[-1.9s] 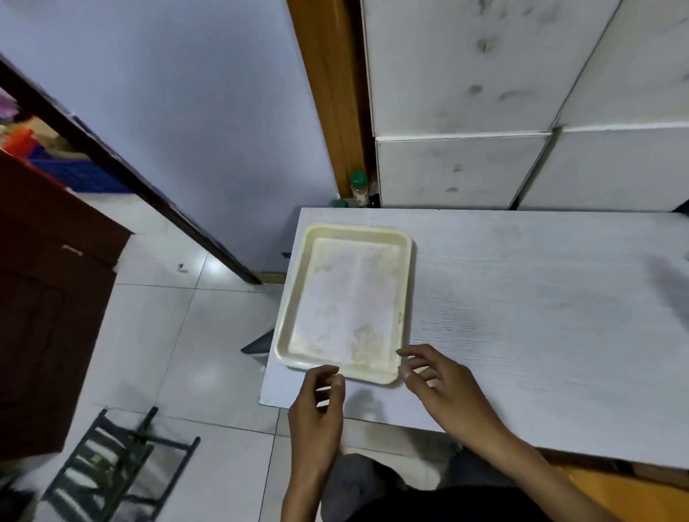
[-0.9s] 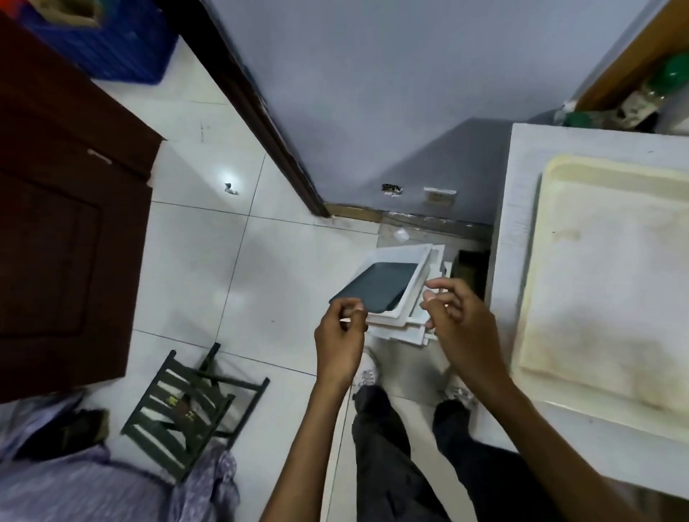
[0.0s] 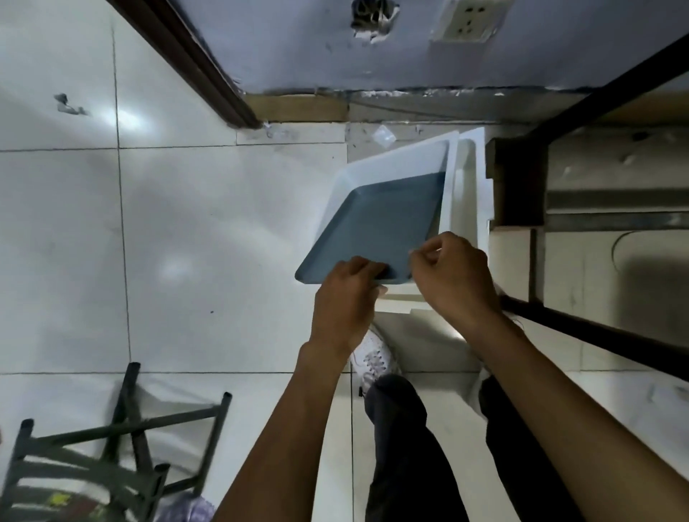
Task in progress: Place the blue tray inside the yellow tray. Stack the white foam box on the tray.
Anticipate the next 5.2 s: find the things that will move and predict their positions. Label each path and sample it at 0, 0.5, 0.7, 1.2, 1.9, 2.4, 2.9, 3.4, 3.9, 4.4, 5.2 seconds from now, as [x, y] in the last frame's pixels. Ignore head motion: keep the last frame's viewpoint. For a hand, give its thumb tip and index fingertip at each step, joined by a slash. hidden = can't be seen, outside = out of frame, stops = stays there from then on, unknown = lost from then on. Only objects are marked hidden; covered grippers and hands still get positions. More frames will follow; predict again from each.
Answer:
blue tray: [377, 228] [371, 236] [375, 242] [372, 260] hidden hidden hidden hidden hidden hidden hidden
left hand: [380, 291]/[386, 271] [380, 306]/[381, 295] [313, 263]/[291, 245] [254, 267]/[272, 299] unknown
right hand: [417, 247]/[422, 253] [416, 244]/[416, 257] [436, 262]/[429, 273] [461, 242]/[456, 276] unknown

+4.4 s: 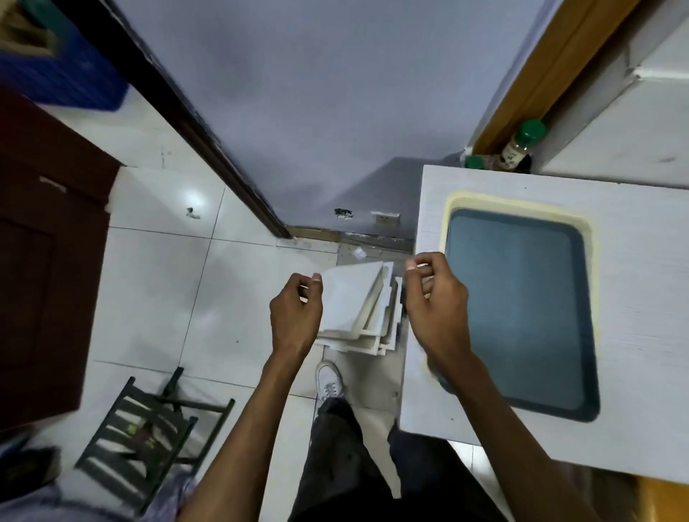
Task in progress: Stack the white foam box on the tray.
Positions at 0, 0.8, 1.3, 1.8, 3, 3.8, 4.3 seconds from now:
white foam box: [347, 299] [347, 299] [340, 300] [335, 300] [312, 272] [544, 301] [550, 304]
left hand: [314, 273]/[317, 290] [287, 301]/[286, 306] [303, 301]/[303, 301] [293, 295]/[293, 312] [215, 259]/[242, 268] [436, 268]/[440, 296] [447, 266]/[451, 295]
right hand: [412, 262]/[410, 266] [341, 286]/[345, 284] [360, 296]/[372, 297] [363, 296]/[369, 299] [417, 246]/[408, 283] [666, 295]/[655, 332] [666, 301]/[647, 335]

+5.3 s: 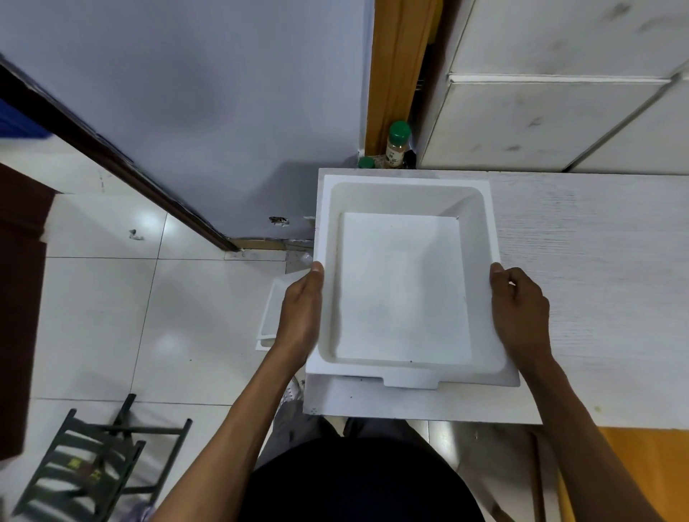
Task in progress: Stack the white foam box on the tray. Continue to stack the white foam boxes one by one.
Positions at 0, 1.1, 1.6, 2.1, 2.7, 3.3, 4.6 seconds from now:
white foam box: [406, 282] [339, 279] stops
white foam box: [278, 307] [278, 307] [278, 307] [278, 307] [278, 295] [211, 279] [281, 229]
left hand: [317, 263]/[336, 277] [153, 290]/[169, 301] [203, 292]/[205, 300] [256, 316]/[255, 316] [252, 322]/[251, 324] [169, 305]/[169, 297] [154, 178]/[186, 199]
right hand: [501, 265]/[494, 293] [223, 241]/[240, 236] [263, 271]/[275, 269] [310, 301]/[325, 297] [318, 304]/[327, 305] [263, 288]/[278, 293] [423, 147]/[438, 191]

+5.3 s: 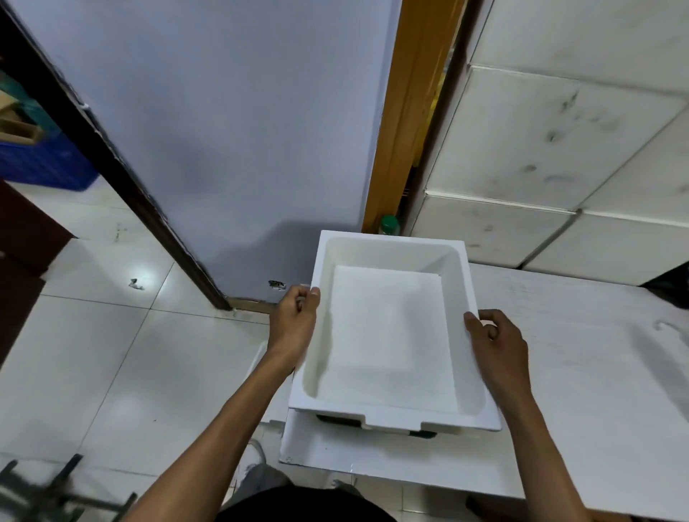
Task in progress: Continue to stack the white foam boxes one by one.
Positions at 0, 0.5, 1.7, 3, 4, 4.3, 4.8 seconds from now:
white foam box: [269, 393] [269, 393] [269, 393] [269, 393] [278, 387] [264, 379] [233, 352]
left hand: [314, 288]/[317, 297] [318, 298]/[316, 292] [266, 301]/[279, 308] [228, 374]/[232, 377] [246, 374]/[244, 386] [232, 362]/[227, 374] [184, 332]/[190, 356]
right hand: [469, 314]/[467, 319] [469, 326]/[464, 311] [342, 276]/[348, 262] [278, 369]/[282, 362] [306, 379]/[313, 381] [299, 364]/[293, 379] [283, 333]/[275, 352]

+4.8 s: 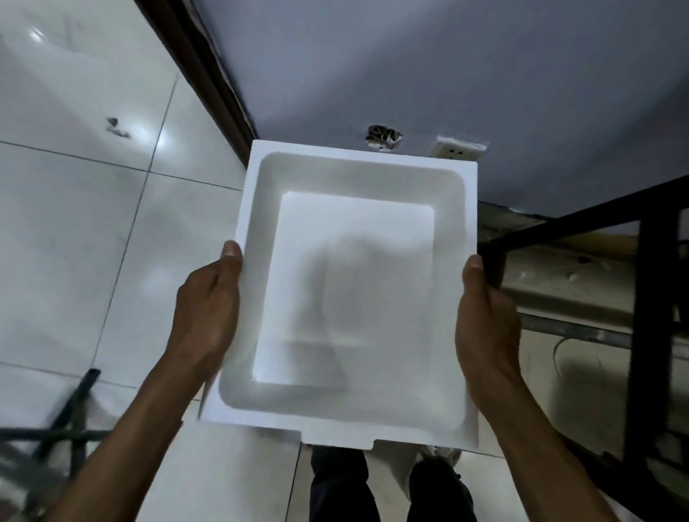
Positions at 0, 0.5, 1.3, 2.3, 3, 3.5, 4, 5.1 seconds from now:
white foam box: [350, 293] [399, 275] hidden hidden hidden hidden outside outside

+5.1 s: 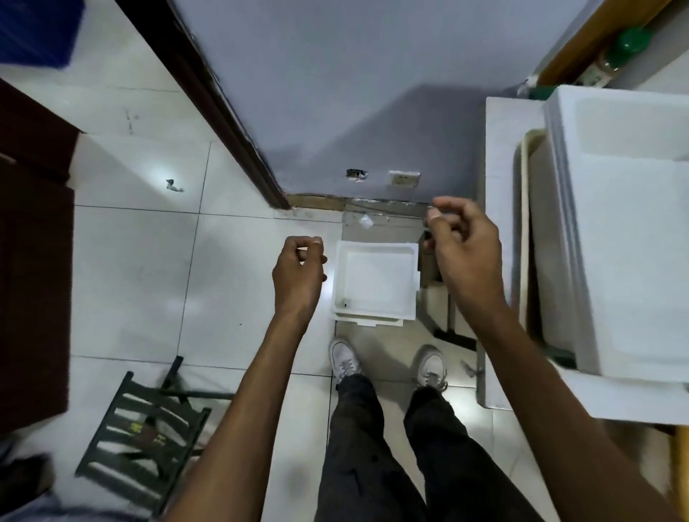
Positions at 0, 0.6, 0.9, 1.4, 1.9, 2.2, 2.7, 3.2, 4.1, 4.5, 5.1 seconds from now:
white foam box: [377, 280] [377, 280] [377, 280] [377, 280] [379, 277] [376, 279] [363, 275] [336, 269] [300, 233] [311, 192] [545, 145]
left hand: [314, 237]/[318, 244] [307, 272]/[311, 274] [313, 281]/[315, 280] [327, 290]/[324, 290] [336, 289]/[331, 284] [336, 286]/[330, 287] [317, 272]/[315, 284] [279, 258]/[280, 277] [198, 230]/[213, 237] [178, 215]/[213, 214] [299, 106]/[328, 133]
right hand: [434, 213]/[433, 204] [381, 263]/[385, 256] [378, 275]/[381, 270] [392, 282]/[394, 278] [411, 290]/[419, 288] [414, 288]/[423, 285] [402, 281]/[414, 280] [371, 253]/[392, 232] [358, 189]/[357, 199] [415, 116]/[403, 160] outside

